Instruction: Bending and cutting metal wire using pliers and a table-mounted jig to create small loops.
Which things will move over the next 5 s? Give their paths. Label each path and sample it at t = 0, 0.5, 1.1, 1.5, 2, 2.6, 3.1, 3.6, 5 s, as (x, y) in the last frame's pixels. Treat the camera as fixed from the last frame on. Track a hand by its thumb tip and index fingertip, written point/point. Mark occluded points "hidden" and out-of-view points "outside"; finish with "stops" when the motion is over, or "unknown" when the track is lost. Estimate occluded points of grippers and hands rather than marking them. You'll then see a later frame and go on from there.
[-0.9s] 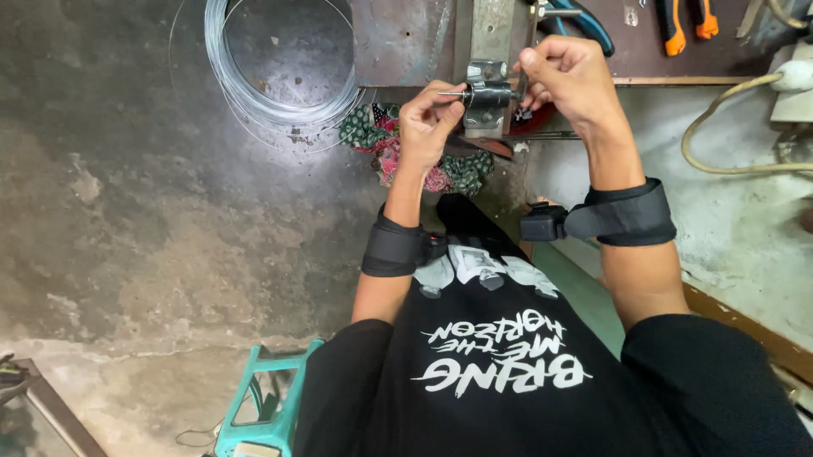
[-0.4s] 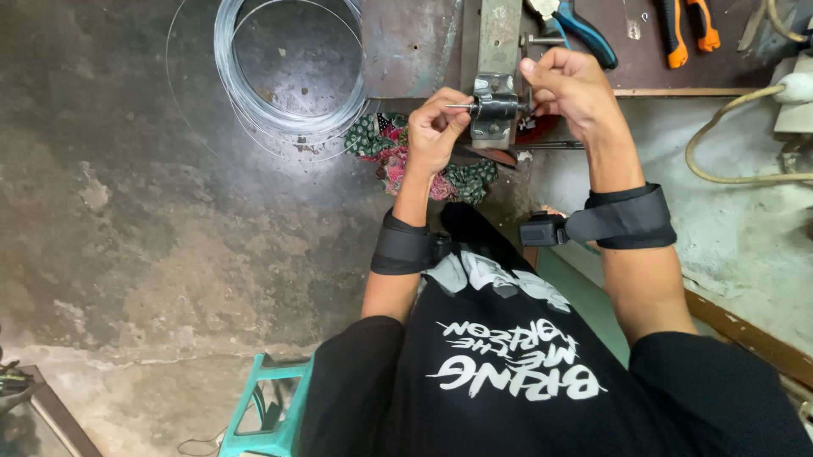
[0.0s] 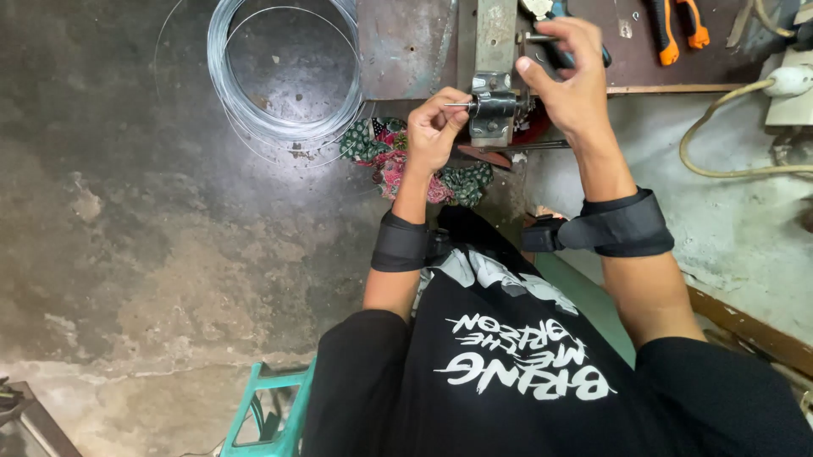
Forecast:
metal crank handle of the jig: (525, 57) (523, 104) (520, 136) (534, 117) (540, 67) (511, 58) (506, 128) (508, 65) (506, 73)
short piece of metal wire: (457, 105) (452, 102) (447, 92) (446, 94) (453, 99) (442, 97) (439, 87) stops
left hand: (467, 113)/(466, 109) (462, 110)/(459, 108) (457, 101)/(454, 93) (461, 103)/(459, 88) (460, 105)/(462, 97) (449, 102)/(449, 90) (450, 92)/(450, 81) (447, 90)/(453, 86) (438, 87)/(446, 83)
right hand: (524, 70)/(556, 26) (521, 106)/(523, 110) (518, 175)/(528, 156) (534, 148)/(553, 136) (555, 54)/(565, 51) (511, 27)/(522, 40) (516, 151)/(519, 160) (518, 47)/(521, 48) (512, 63)/(515, 59)

